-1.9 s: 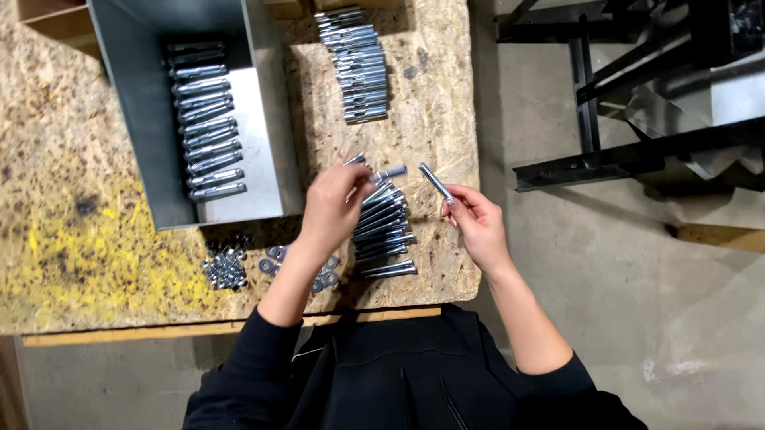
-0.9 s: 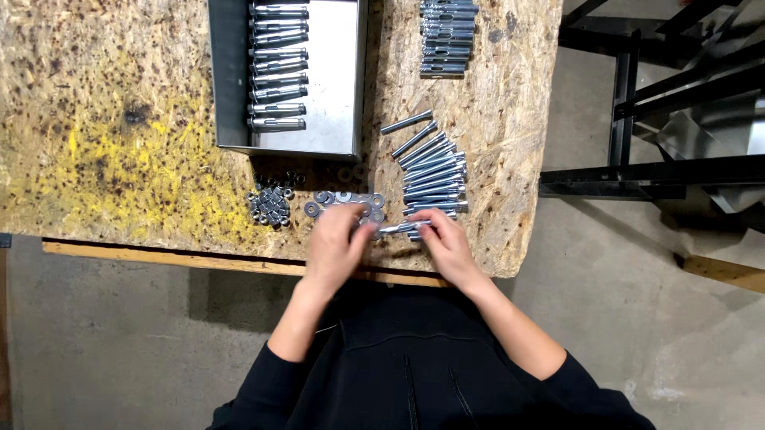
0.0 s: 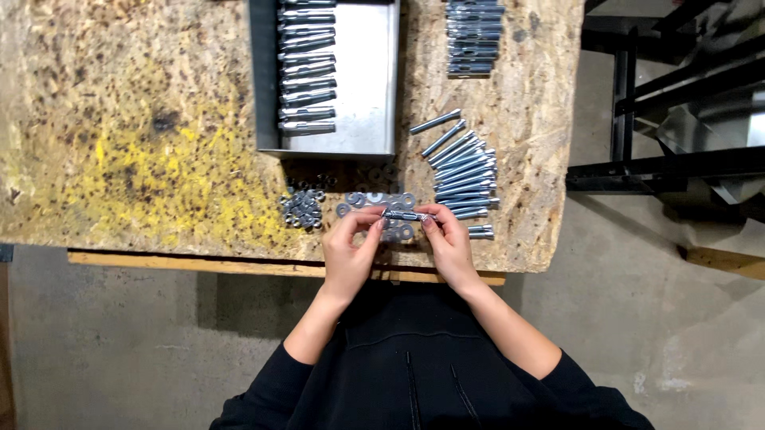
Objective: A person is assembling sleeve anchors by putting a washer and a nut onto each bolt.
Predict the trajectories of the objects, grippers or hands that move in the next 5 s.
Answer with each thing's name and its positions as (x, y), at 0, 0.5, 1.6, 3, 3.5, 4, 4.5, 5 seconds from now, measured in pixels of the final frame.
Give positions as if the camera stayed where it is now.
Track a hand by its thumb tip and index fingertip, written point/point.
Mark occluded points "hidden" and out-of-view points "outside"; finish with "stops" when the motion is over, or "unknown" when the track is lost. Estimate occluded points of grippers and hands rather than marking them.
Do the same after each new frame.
steel bolt: (406, 216) (354, 223) (313, 205) (308, 205) (310, 201) (307, 198) (302, 208) (306, 197)
slotted metal sleeve: (404, 216) (352, 224) (313, 205) (308, 205) (309, 201) (307, 198) (302, 208) (307, 197)
flat washer: (385, 215) (343, 225) (307, 206) (300, 204) (302, 202) (300, 198) (295, 208) (303, 196)
hex nut: hidden (277, 211) (291, 204) (295, 204) (296, 202) (293, 198) (293, 208) (291, 196)
left hand: (384, 220)/(382, 220) (281, 221)/(272, 209) (289, 209)/(288, 198) (281, 191)/(301, 214) (290, 200)/(298, 200) (294, 202)/(293, 193) (278, 194)/(301, 215) (278, 195)/(284, 184)
right hand: (427, 217)/(416, 211) (378, 220)/(368, 216) (342, 205)/(332, 198) (341, 211)/(335, 200) (340, 199)/(332, 195) (339, 193)/(332, 189) (332, 211)/(326, 201) (345, 196)/(336, 191)

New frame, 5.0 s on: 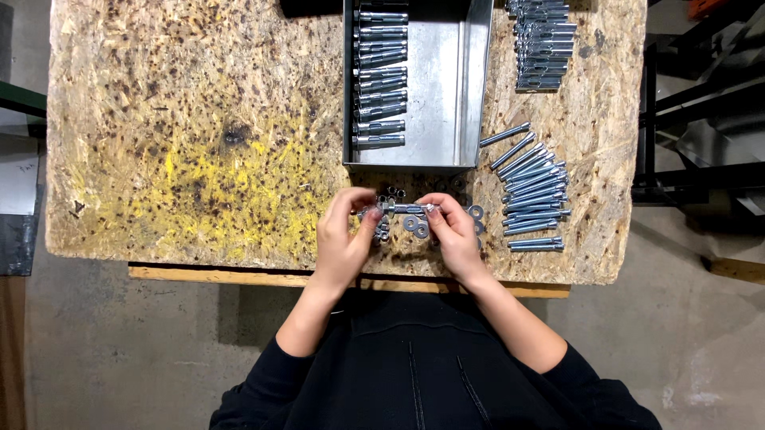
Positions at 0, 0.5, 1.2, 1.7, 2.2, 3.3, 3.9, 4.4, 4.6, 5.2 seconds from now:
steel bolt: (406, 209) (408, 213) (401, 203) (376, 198) (379, 154) stops
slotted metal sleeve: (408, 209) (407, 213) (398, 203) (375, 197) (377, 154) stops
flat washer: (392, 208) (389, 213) (376, 202) (360, 187) hidden hidden hidden hidden hidden hidden
hex nut: (386, 208) (384, 213) (373, 202) (357, 185) hidden hidden hidden hidden hidden hidden
steel bolt: (535, 241) (535, 241) (535, 241) (535, 241) (535, 241) (535, 241) (535, 241) (535, 241) (537, 248) (582, 230)
left hand: (375, 207)/(378, 196) (381, 211)/(384, 208) (369, 202)/(374, 200) (359, 197)/(363, 178) (306, 165)/(318, 158) (315, 176)/(328, 183) (462, 207)/(466, 212) (549, 204)/(550, 198) (546, 152)/(553, 138) (526, 112)/(531, 99)
right hand: (431, 207)/(420, 202) (426, 212)/(416, 206) (416, 200)/(405, 196) (389, 199)/(392, 219) (386, 155)/(394, 150) (390, 151)/(402, 145) (576, 191)/(576, 198) (554, 253)/(559, 249) (550, 251)/(552, 247) (590, 236)/(591, 234)

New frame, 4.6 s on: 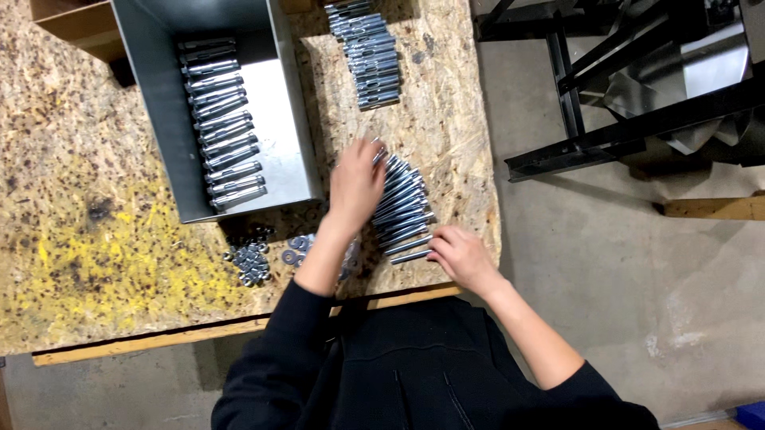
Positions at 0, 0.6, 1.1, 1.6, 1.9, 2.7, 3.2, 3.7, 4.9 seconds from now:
steel bolt: (412, 252) (444, 228) (468, 187) (454, 182) (407, 224) (402, 249) (370, 255) (318, 269) (263, 262)
slotted metal sleeve: (379, 105) (382, 104) (384, 114) (411, 177) (381, 229) (400, 248) (370, 254) (319, 268) (268, 261)
flat washer: hidden hidden hidden hidden hidden (351, 266) (335, 258) (306, 272) (248, 265)
left hand: (383, 164)/(383, 151) (379, 123)/(376, 110) (373, 123)/(372, 114) (409, 187)/(407, 177) (374, 238)/(371, 229) (359, 273)/(344, 256) (331, 263)/(329, 260) (256, 285)/(255, 282) (239, 269)/(239, 264)
right hand: (427, 252)/(430, 247) (455, 231)/(457, 229) (474, 198)/(471, 194) (470, 192)/(461, 179) (434, 223)/(424, 215) (425, 246)/(410, 245) (389, 260)/(380, 250) (338, 267)/(327, 264) (284, 258)/(277, 249)

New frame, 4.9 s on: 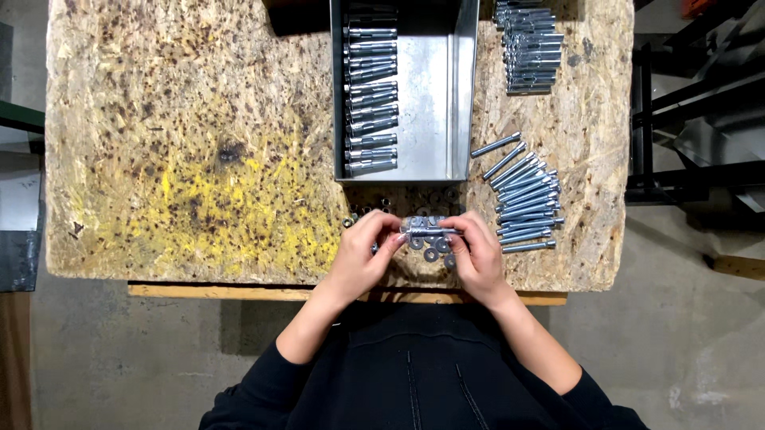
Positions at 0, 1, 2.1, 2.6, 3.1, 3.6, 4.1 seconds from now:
steel bolt: (432, 232) (416, 210) (413, 215) (411, 219) (408, 213) (394, 211) (370, 158)
slotted metal sleeve: (430, 232) (415, 210) (411, 215) (410, 219) (407, 213) (392, 211) (370, 158)
flat washer: (410, 232) (395, 211) (392, 217) (391, 219) (387, 214) (372, 212) (355, 163)
hex nut: (404, 233) (389, 211) (388, 218) (387, 219) (382, 214) (368, 214) (351, 164)
left hand: (405, 234)/(402, 229) (387, 215)/(387, 204) (396, 227)/(389, 215) (386, 225)/(386, 221) (382, 220)/(385, 205) (365, 214)/(372, 223) (340, 162)/(351, 168)
right hand: (449, 232)/(439, 222) (439, 210)/(426, 204) (433, 212)/(422, 207) (430, 214)/(417, 211) (429, 211)/(416, 207) (412, 208)/(400, 203) (380, 160)/(381, 152)

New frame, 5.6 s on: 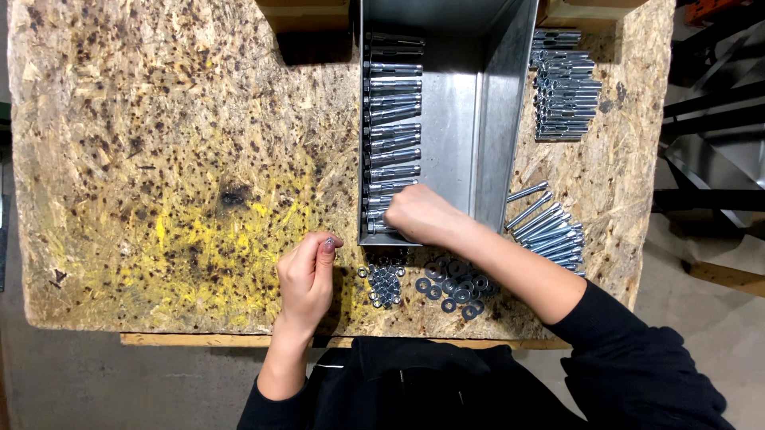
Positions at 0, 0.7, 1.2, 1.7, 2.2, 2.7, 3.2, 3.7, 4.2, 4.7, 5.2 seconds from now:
steel bolt: (527, 191) (527, 191) (527, 191) (527, 191) (527, 191) (527, 191) (527, 191) (527, 191) (556, 189) (587, 188) (626, 178)
left hand: (328, 240)/(340, 245) (318, 245)/(331, 251) (316, 245)/(330, 253) (316, 247)/(329, 253) (316, 253)/(328, 260) (319, 293)/(334, 297) (345, 330)/(358, 330) (497, 305)/(500, 303) (531, 213)/(542, 199) (567, 196)/(576, 188) (615, 83)/(600, 58)
right hand: (400, 222)/(403, 223) (399, 228)/(391, 224) (395, 227)/(392, 225) (398, 222)/(398, 217) (382, 226)/(387, 214) (374, 228)/(383, 211) (384, 229)/(403, 216) (607, 272)/(605, 279) (597, 241)/(597, 236) (604, 194)/(597, 177) (661, 173)/(647, 175)

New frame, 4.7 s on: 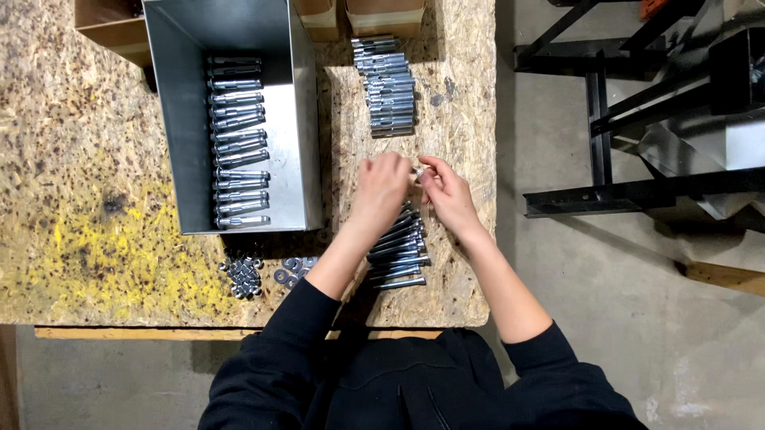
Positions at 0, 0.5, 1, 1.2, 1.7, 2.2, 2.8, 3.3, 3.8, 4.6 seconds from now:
steel bolt: (416, 172) (458, 161) (461, 172) (455, 173) (428, 179) (434, 178) (451, 168) (450, 205) (401, 284) (361, 293)
row of metal sleeves: (387, 88) (387, 88) (401, 96) (400, 110) (399, 135) stops
slotted metal sleeve: hidden hidden hidden hidden hidden (384, 63) (397, 46) (402, 209) (367, 292) (354, 294)
left hand: (400, 181)/(405, 173) (413, 74)/(399, 53) (415, 59)/(399, 50) (413, 65)/(399, 53) (410, 77)/(396, 67) (370, 70)/(388, 53) (397, 43)/(401, 23) (410, 219)/(411, 196) (360, 300)/(362, 287) (292, 327)/(284, 306)
right hand: (420, 175)/(417, 161) (486, 153)/(476, 156) (488, 162)/(479, 165) (481, 163)/(472, 165) (454, 173)/(444, 172) (462, 171)/(451, 171) (477, 168)/(468, 165) (478, 218)/(470, 202) (427, 285)/(414, 281) (381, 302)/(368, 288)

